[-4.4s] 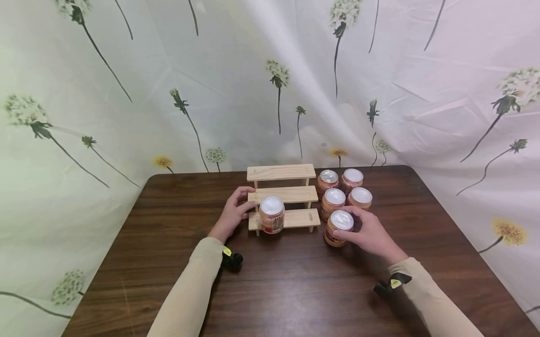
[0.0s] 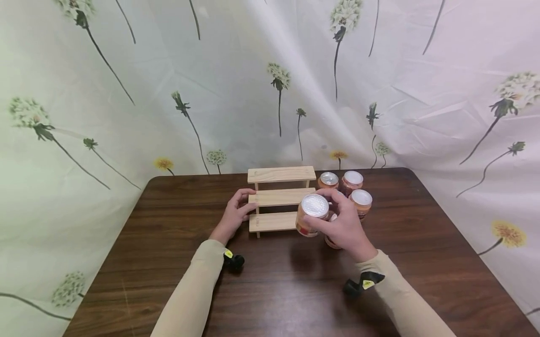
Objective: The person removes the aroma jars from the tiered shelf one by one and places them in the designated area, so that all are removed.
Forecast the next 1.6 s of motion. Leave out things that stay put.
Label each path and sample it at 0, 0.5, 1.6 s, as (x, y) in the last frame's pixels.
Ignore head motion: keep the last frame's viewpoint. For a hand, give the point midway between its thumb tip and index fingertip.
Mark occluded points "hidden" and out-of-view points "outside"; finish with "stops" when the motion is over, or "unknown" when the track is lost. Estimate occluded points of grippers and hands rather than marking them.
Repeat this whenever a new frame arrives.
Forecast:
orange jar with silver lid: (312, 215) (350, 207) (375, 223)
right hand: (298, 206) (340, 197) (363, 214)

